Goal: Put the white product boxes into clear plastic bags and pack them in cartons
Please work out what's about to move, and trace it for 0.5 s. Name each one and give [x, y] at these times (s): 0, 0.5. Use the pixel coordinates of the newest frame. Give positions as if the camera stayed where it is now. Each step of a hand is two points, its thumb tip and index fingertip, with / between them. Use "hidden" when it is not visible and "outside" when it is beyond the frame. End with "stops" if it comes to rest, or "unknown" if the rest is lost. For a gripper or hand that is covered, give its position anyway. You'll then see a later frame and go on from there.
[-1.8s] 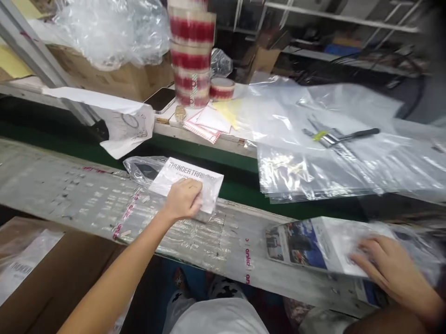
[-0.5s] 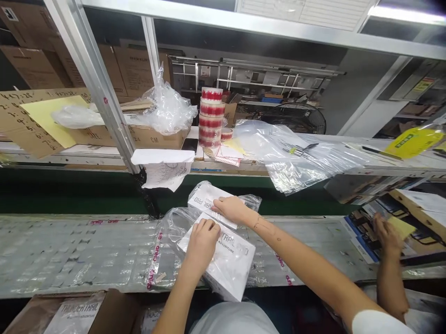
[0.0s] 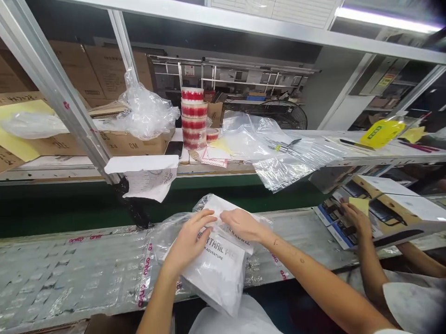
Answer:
left hand: [208, 225]/[216, 219] [201, 247]/[199, 253]

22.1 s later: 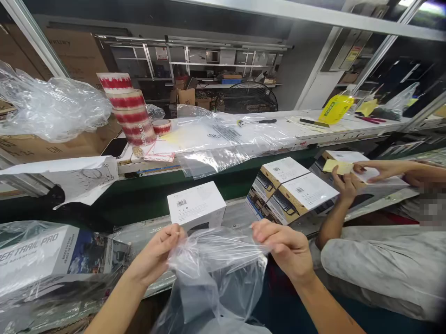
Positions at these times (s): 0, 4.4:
white product box: [197, 208] [186, 206]
clear plastic bag: [213, 278] [189, 225]
left hand: [180, 233]/[173, 244] [149, 186]/[165, 184]
right hand: [279, 249]/[265, 251] [209, 180]/[196, 181]

